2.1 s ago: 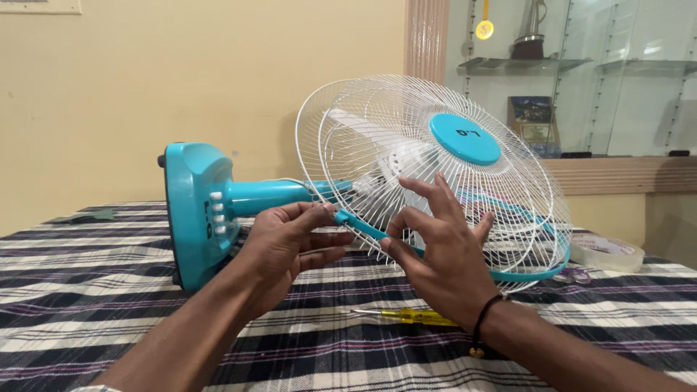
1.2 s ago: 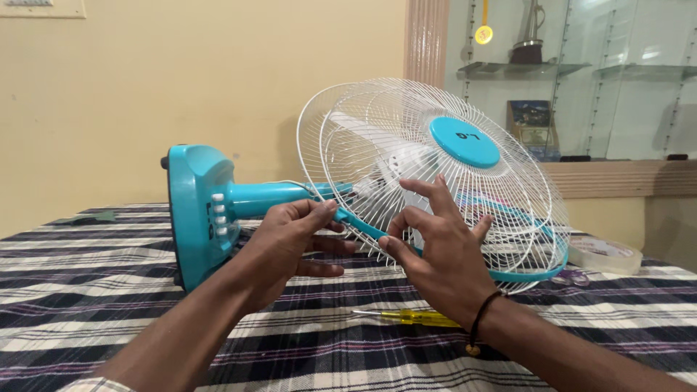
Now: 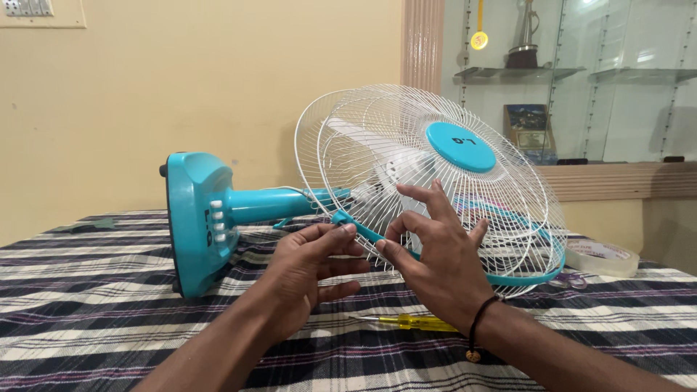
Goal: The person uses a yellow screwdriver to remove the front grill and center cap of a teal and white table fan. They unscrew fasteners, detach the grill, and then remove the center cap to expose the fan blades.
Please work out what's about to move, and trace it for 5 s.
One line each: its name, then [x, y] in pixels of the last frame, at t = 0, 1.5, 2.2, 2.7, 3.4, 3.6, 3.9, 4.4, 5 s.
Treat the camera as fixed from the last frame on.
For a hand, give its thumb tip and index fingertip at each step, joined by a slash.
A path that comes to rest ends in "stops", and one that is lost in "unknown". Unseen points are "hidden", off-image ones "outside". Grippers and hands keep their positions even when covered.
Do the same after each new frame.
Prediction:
left hand: [350, 228]/[350, 239] [359, 228]/[359, 249] [351, 230]/[356, 244] [357, 233]/[356, 247] [356, 228]/[364, 245] [359, 228]/[367, 251] [359, 227]/[366, 252] [365, 235]/[380, 248] [323, 226]/[339, 235]

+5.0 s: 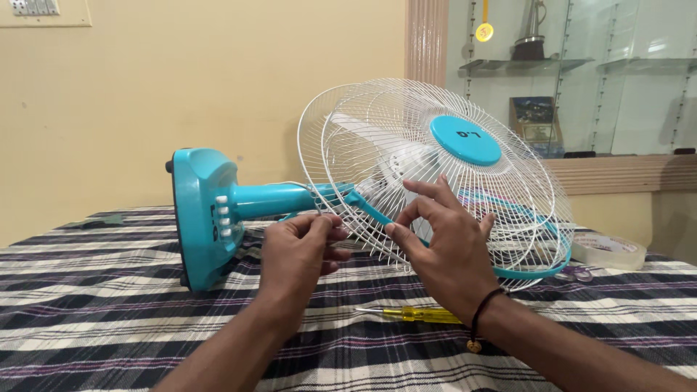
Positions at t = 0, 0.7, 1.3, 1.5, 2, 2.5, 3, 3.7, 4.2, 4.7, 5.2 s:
teal plastic rim band: [525, 274] [528, 276] [520, 273] [520, 276] [523, 274] [472, 301] stops
small metal screw: [320, 212] [320, 217] [281, 289] [281, 283] [405, 217] [392, 226] [408, 217] [476, 215] [558, 309] [581, 315] [581, 315]
left hand: [331, 218]/[346, 227] [318, 223]/[321, 219] [279, 299]/[267, 305] [280, 284]/[273, 288] [399, 223]/[393, 216] [388, 233]/[386, 226] [415, 289]/[391, 201] [441, 262]/[417, 194] [430, 266]/[407, 198] [428, 264]/[407, 197] [410, 253]/[385, 193]
right hand: [391, 229]/[400, 234] [393, 227]/[402, 228] [388, 234]/[399, 232] [385, 238]/[398, 239] [389, 250]/[392, 231] [400, 229]/[398, 208] [416, 210]/[422, 221] [480, 213]/[478, 223] [557, 304]/[560, 309] [582, 288]/[565, 285] [549, 226]/[559, 238]

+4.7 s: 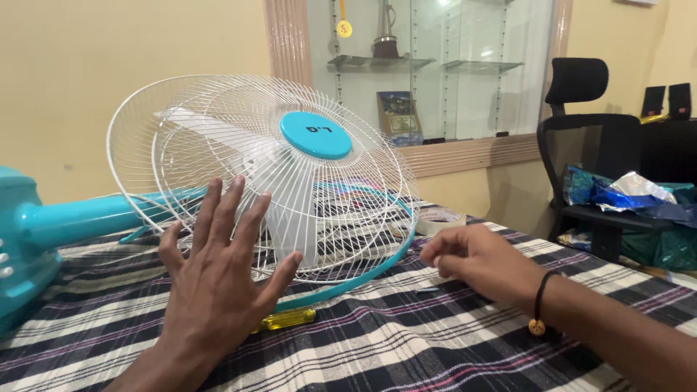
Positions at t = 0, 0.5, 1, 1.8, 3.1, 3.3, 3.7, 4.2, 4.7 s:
teal and white table fan: [98, 215] [98, 215] [98, 215] [98, 215] [124, 204] [120, 209] [115, 216] stops
white front grill with teal cap: [290, 172] [290, 172] [283, 175] [258, 174] [202, 192] [199, 200] [217, 202] [211, 206] [228, 197]
left hand: [295, 266]/[266, 196] [274, 257]/[239, 193] [225, 196]/[148, 159] [125, 191]/[79, 187] [23, 233]/outside [16, 231]/outside [18, 260]/outside [13, 277]/outside [307, 288]/[296, 273]
right hand: [436, 264]/[424, 263] [413, 211]/[423, 220] [396, 202]/[407, 226] [368, 203]/[389, 219] [326, 188]/[350, 204] [329, 189]/[361, 205] [352, 206]/[377, 228] stops

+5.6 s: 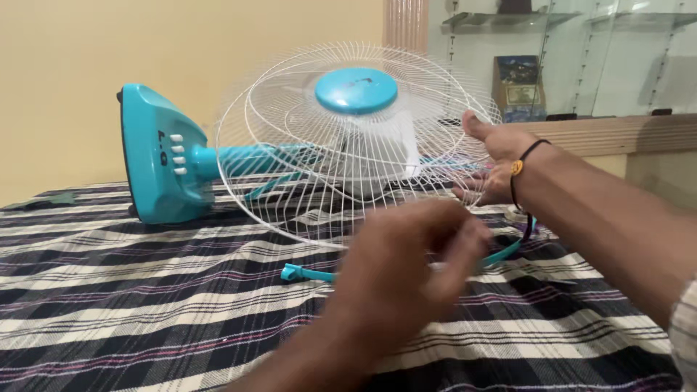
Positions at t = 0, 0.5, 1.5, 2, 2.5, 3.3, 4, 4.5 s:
teal and white table fan: [259, 159] [256, 157] [258, 158] [256, 148] [258, 162] [267, 156] [301, 154] [301, 154]
white front grill with teal cap: [357, 128] [385, 111] [376, 108] [374, 103] [375, 117] [384, 144] [363, 152] [365, 151]
left hand: [481, 241]/[471, 247] [194, 185]/[154, 169] [187, 161]/[158, 157] [188, 139]/[152, 122] [193, 165]/[154, 150] [206, 198]/[124, 175] [205, 162]/[233, 165] [201, 175]/[225, 189]
right hand: [464, 115]/[490, 150] [487, 118]/[487, 142] [475, 110]/[458, 129] [470, 108]/[451, 123] [472, 125]/[455, 146] [481, 172]/[458, 184] [489, 169]/[487, 202] [517, 151]/[488, 187]

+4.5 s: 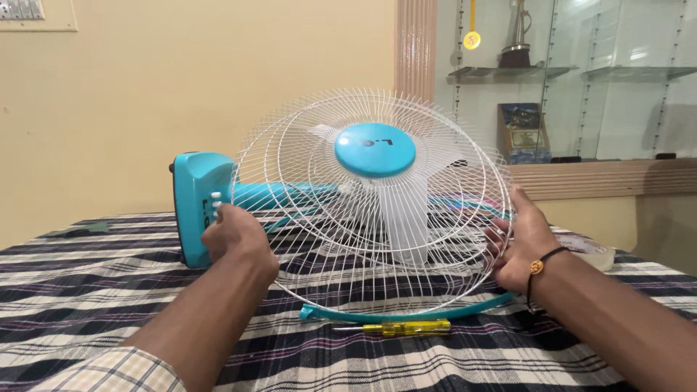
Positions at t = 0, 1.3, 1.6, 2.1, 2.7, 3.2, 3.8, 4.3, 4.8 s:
white front grill with teal cap: [374, 187] [407, 27] [377, 83] [370, 152] [375, 175] [336, 182] [312, 182] [327, 182] [341, 211]
teal plastic rim band: [463, 311] [463, 311] [463, 311] [463, 311] [463, 311] [463, 311] [447, 305] [450, 293] [481, 272]
yellow screwdriver: [399, 329] [399, 329] [399, 329] [399, 329] [399, 329] [399, 329] [401, 313] [474, 290] [506, 273]
left hand: [221, 210]/[241, 222] [294, 85]/[292, 94] [262, 69]/[301, 95] [193, 126]/[290, 131] [220, 146]/[258, 172] [199, 177]/[205, 178] [166, 199]/[170, 189] [172, 195]/[191, 190] [186, 192]/[209, 197]
right hand: [517, 187]/[491, 221] outside [423, 114]/[479, 77] [395, 229]/[422, 208] [393, 292]/[396, 274] [401, 277]/[422, 260] [419, 314]/[416, 300] [489, 292]/[473, 279] [518, 269]/[511, 255]

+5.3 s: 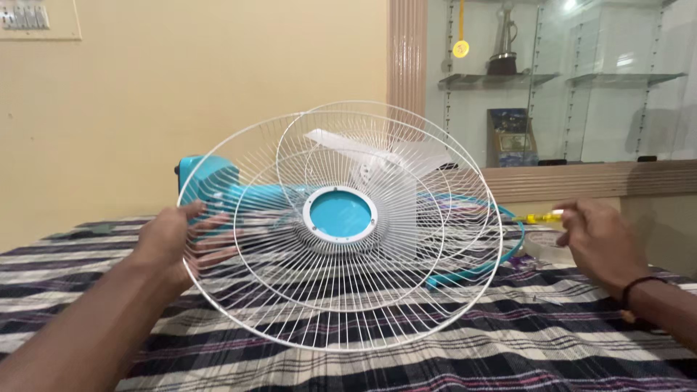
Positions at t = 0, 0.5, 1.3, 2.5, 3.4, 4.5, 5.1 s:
white front grill with teal cap: [341, 218] [346, 228] [351, 238] stops
yellow screwdriver: [539, 219] [406, 209] [408, 215] [423, 191] [412, 194] stops
left hand: [195, 204]/[203, 206] [200, 217]/[196, 213] [373, 273]/[322, 200] [376, 279]/[319, 202] [301, 226]/[292, 181] [287, 215]/[288, 187] [284, 199]/[281, 180]
right hand: [566, 211]/[555, 209] [437, 194]/[423, 202] [429, 196]/[423, 207] [438, 157]/[446, 156] [420, 166]/[416, 167] [417, 170]/[414, 170] [412, 173]/[414, 168]

